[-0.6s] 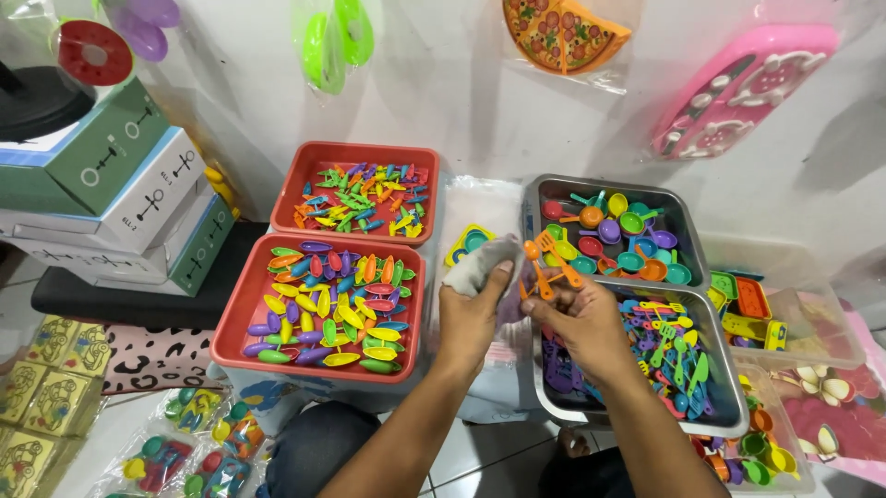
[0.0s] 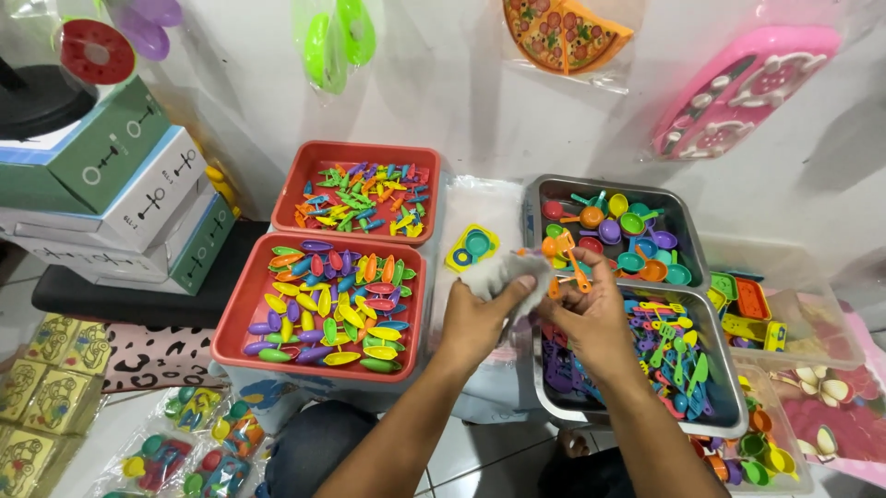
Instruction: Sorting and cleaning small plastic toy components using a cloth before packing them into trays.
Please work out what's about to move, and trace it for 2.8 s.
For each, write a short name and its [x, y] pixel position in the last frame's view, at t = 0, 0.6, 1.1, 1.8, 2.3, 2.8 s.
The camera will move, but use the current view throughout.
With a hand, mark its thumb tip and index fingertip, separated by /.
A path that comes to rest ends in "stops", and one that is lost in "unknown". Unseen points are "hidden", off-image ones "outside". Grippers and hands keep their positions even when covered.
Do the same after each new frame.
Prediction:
grey and purple cloth: [504, 281] [505, 293] [510, 288] [513, 295] [514, 295] [529, 328]
orange toy utensil set: [565, 260] [552, 261] [579, 258] [548, 299] [556, 291] [569, 310]
left hand: [532, 288]/[524, 272] [536, 292]/[518, 281] [516, 274]/[512, 263] [518, 286]/[516, 282] [531, 275]/[506, 283] [523, 308]/[539, 294]
right hand: [531, 299]/[567, 252] [554, 291]/[553, 280] [588, 271]/[586, 265] [562, 306]/[568, 276] [576, 281]/[571, 264] [553, 311]/[556, 284]

